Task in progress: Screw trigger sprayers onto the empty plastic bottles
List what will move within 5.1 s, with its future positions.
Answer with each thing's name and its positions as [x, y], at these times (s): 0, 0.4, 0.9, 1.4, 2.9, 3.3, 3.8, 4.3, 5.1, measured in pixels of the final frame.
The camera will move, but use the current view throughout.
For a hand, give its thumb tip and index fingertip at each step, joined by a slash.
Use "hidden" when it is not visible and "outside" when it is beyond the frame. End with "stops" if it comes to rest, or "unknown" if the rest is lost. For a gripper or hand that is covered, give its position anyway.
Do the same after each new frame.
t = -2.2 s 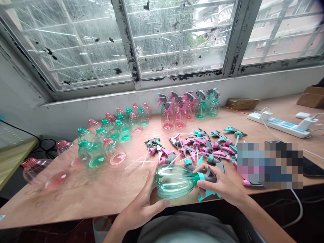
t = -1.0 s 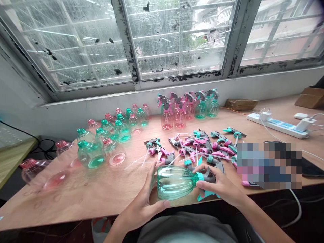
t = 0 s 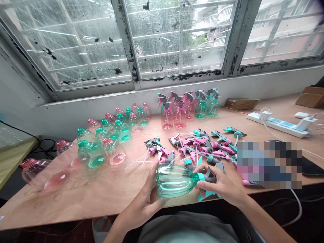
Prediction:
left hand: [167, 196]/[158, 161] [168, 199]/[158, 162] [168, 198]/[156, 161] [167, 198]/[155, 161] [169, 204]/[157, 162] [169, 202]/[156, 161] [169, 201]/[155, 160] [168, 199]/[157, 162] [167, 196]/[158, 160]

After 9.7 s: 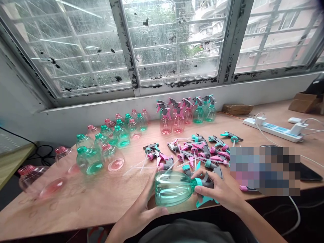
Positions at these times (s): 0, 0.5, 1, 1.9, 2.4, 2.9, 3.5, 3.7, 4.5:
left hand: [167, 208]/[157, 167] [167, 207]/[157, 168] [165, 203]/[158, 167] [167, 206]/[159, 167] [166, 205]/[158, 167] [167, 207]/[157, 167] [166, 205]/[157, 168] [165, 203]/[156, 167] [162, 201]/[155, 167]

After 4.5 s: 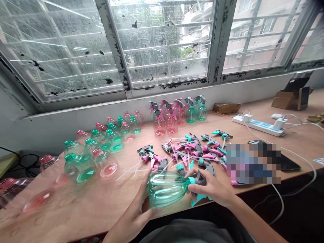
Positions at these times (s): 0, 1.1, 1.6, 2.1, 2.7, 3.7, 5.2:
green plastic bottle with teal and grey trigger sprayer: [171, 189] [173, 191] [173, 190] [172, 190] [173, 190] [173, 192] [174, 200]
left hand: [157, 204]/[149, 170] [158, 205]/[154, 172] [158, 206]/[151, 171] [159, 207]/[153, 171] [160, 209]/[153, 172] [163, 214]/[159, 174] [163, 224]/[161, 190]

